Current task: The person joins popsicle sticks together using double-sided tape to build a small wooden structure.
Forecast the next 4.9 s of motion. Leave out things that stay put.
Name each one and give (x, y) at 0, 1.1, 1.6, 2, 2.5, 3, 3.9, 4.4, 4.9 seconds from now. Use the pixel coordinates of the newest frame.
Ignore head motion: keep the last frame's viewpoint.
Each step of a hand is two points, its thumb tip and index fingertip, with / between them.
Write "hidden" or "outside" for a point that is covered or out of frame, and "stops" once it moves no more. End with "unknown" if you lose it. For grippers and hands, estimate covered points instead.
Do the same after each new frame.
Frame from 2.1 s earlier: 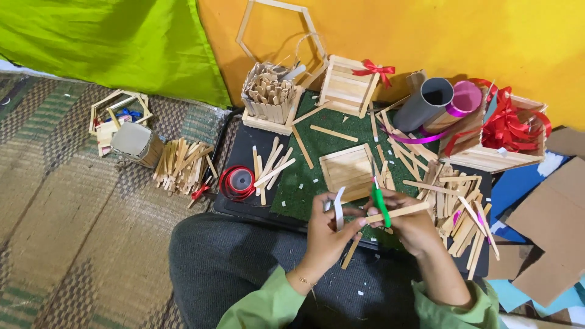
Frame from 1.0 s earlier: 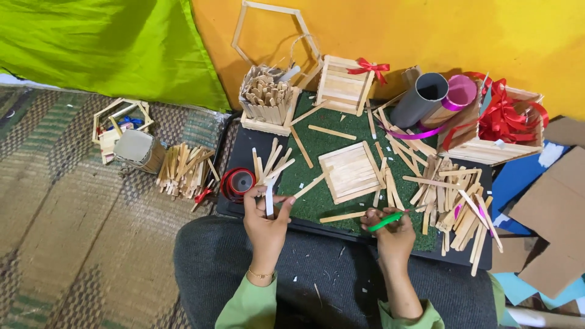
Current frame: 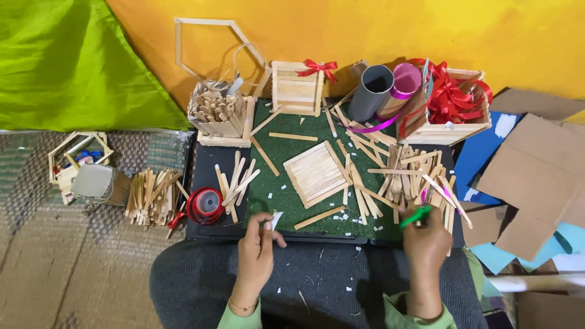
green-handled scissors: (418, 215) (491, 250) (484, 248) (466, 227) (439, 220) (490, 240) (460, 260) (451, 224) (445, 198)
wooden popsicle stick: (450, 224) (460, 236) (451, 235) (448, 218) hidden hidden hidden hidden hidden
wooden popsicle stick: hidden hidden hidden hidden hidden (458, 208) (449, 224) (388, 194) (387, 197)
right hand: (406, 212)/(420, 212) (466, 248)/(480, 245) (458, 246)/(471, 241) (445, 227)/(461, 222) (429, 221)/(437, 207) (469, 231)/(482, 226) (447, 233)/(467, 243) (437, 209)/(450, 212) (431, 202)/(452, 199)

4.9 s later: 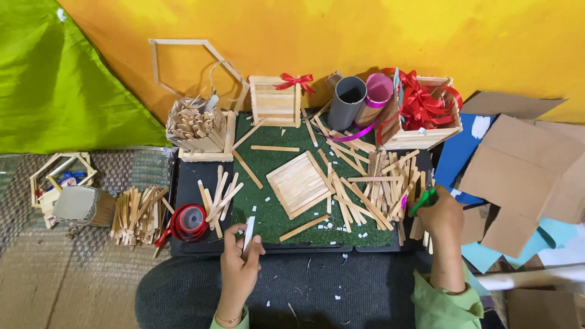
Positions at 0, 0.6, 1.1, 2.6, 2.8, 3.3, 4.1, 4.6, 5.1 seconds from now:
green-handled scissors: (424, 200) (467, 198) (319, 228) (322, 247) (312, 275) (307, 283) stops
white double-sided tape strip: (249, 231) (245, 232) (246, 227) (273, 241) (271, 241) (278, 248) (276, 249) (272, 249) (269, 250)
wooden popsicle stick: hidden (440, 175) (294, 215) (293, 222) stops
wooden popsicle stick: hidden (458, 169) (302, 206) (308, 209) stops
left hand: (259, 239)/(248, 228) (255, 240)/(244, 226) (247, 237)/(245, 228) (274, 252)/(271, 250) (271, 250)/(268, 249) (278, 255)/(271, 259) (276, 254)/(271, 258) (273, 256)/(268, 259) (271, 257)/(264, 260)
right hand: (411, 205)/(430, 201) (440, 193)/(455, 193) (306, 235)/(315, 225) (302, 259)/(315, 223) (296, 295)/(301, 262) (292, 307)/(294, 272) (296, 301)/(295, 289) (295, 297)/(294, 295) (310, 284)/(296, 293)

